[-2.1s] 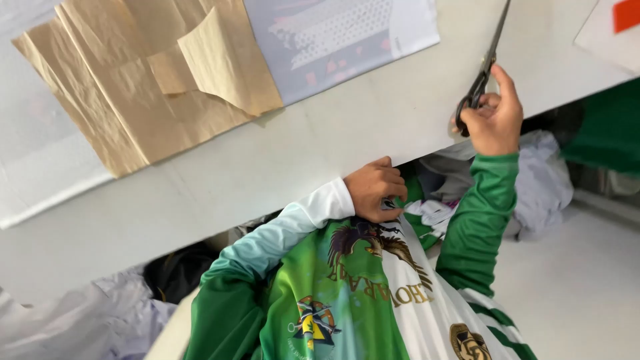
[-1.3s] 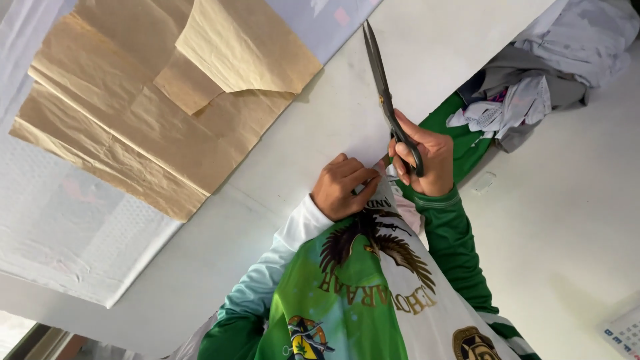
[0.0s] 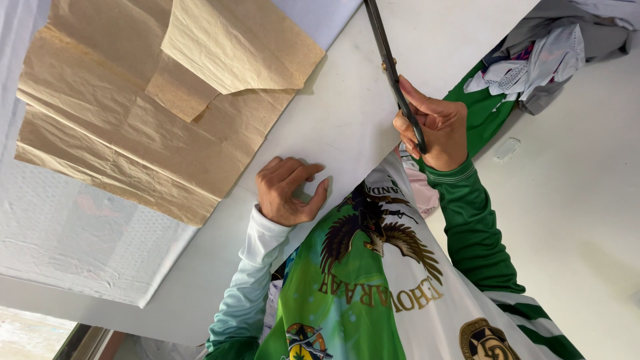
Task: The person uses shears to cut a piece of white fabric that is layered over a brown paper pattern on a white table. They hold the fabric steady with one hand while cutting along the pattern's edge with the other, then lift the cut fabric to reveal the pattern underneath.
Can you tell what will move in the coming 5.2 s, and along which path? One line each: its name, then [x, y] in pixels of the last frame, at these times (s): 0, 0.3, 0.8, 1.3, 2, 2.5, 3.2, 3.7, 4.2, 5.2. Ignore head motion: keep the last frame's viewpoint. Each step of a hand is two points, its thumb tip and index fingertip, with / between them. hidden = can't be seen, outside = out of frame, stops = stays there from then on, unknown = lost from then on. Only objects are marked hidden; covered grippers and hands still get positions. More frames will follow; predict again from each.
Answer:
black tailor's shears: [390, 68] [389, 68] [390, 68] [387, 60] [382, 51] [372, 49] [361, 33] [356, 22] [352, 15] [349, 6]
right hand: [394, 124]/[402, 82] [392, 125]/[401, 83] [391, 128]/[401, 84] [397, 119]/[398, 73] [389, 113]/[392, 66] [374, 110]/[382, 65] [353, 93]/[367, 52] [346, 82]/[363, 42] [342, 73]/[357, 35] [333, 59]/[351, 23]

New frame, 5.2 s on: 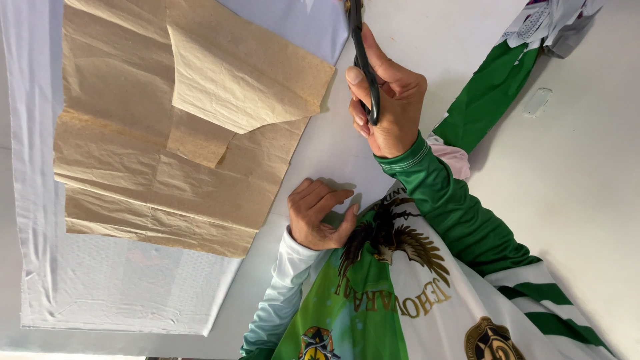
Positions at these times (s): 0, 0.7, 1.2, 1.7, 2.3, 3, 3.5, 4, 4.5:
black tailor's shears: [356, 14] [419, 83] outside outside outside outside outside outside outside
left hand: [356, 203]/[352, 198] [354, 194]/[353, 188] [370, 176]/[362, 175] outside outside outside outside outside outside
right hand: [350, 74]/[361, 30] [419, 135]/[428, 87] outside outside unknown

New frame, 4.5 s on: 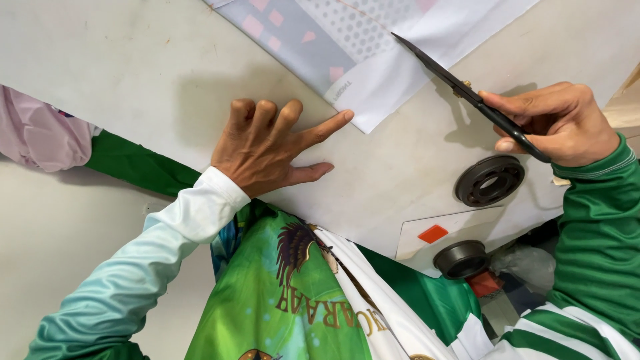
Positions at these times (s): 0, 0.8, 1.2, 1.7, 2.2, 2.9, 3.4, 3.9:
black tailor's shears: [463, 90] [457, 82] [451, 77] [447, 69] [440, 60] [434, 51] [429, 43] [426, 37]
right hand: [495, 149]/[484, 93] [496, 146]/[483, 85] [491, 139]/[479, 82] [493, 132]/[479, 72] [495, 124]/[475, 63] [498, 113]/[475, 50] [500, 106]/[474, 42] [505, 97]/[475, 35]

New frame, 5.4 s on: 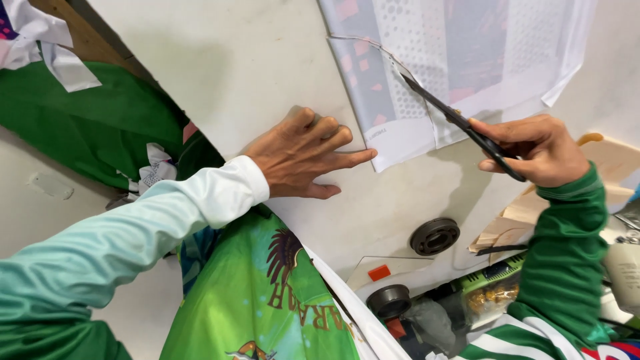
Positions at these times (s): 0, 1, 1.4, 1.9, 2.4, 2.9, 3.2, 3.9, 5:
black tailor's shears: [453, 117] [324, 162] [239, 47] outside outside stops
small white fabric offcut: [390, 105] [390, 105] [214, 52] hidden hidden hidden hidden hidden hidden
left hand: [338, 192]/[373, 147] [126, 140]/[110, 140] [168, 92]/[138, 79] unknown
right hand: [482, 170]/[471, 125] [305, 205]/[327, 182] [210, 109]/[237, 69] [204, 29]/outside outside unknown

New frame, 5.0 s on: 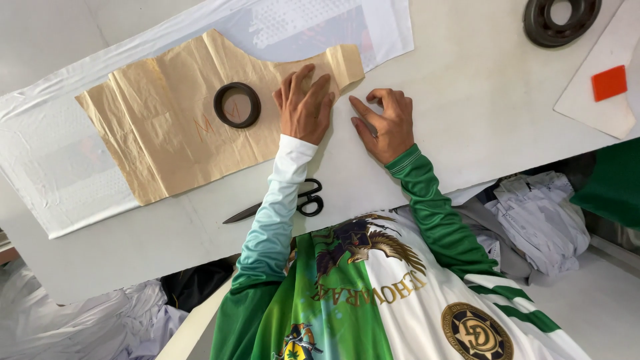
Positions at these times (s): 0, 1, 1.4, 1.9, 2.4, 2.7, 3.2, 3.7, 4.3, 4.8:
left hand: [330, 94]/[328, 79] [338, 77]/[336, 62] [332, 77]/[334, 61] [327, 72]/[324, 58] [342, 71]/[343, 60] [343, 71]/[344, 60] [329, 72]/[345, 61] [337, 71]/[356, 58] unknown
right hand: [353, 117]/[350, 98] [360, 89]/[364, 66] [356, 89]/[357, 69] [348, 96]/[353, 67] [350, 95]/[357, 62] [351, 93]/[358, 65] [356, 90]/[361, 68] [359, 89]/[365, 68] [315, 181]/[309, 174] [311, 203]/[296, 195]

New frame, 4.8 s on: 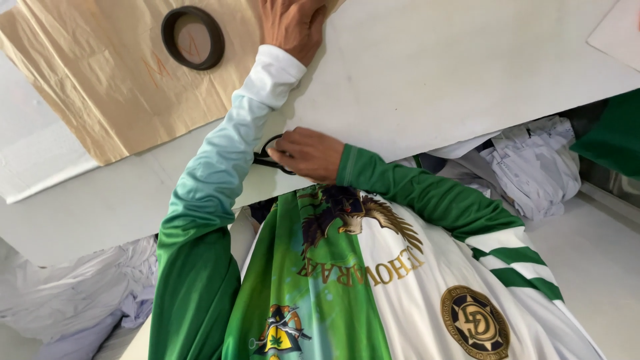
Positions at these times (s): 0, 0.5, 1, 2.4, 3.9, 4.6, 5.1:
black tailor's shears: [260, 158] [325, 143] [436, 58] [401, 34] [392, 15] [386, 5] [388, 2]
left hand: [317, 3]/[323, 2] outside outside [292, 18]/outside [293, 9]/outside stops
right hand: [290, 158]/[272, 151] [368, 169]/[335, 137] [451, 113]/[452, 69] [415, 87]/[416, 45] [404, 69]/[407, 28] [398, 64]/[400, 18] [402, 59]/[403, 17]

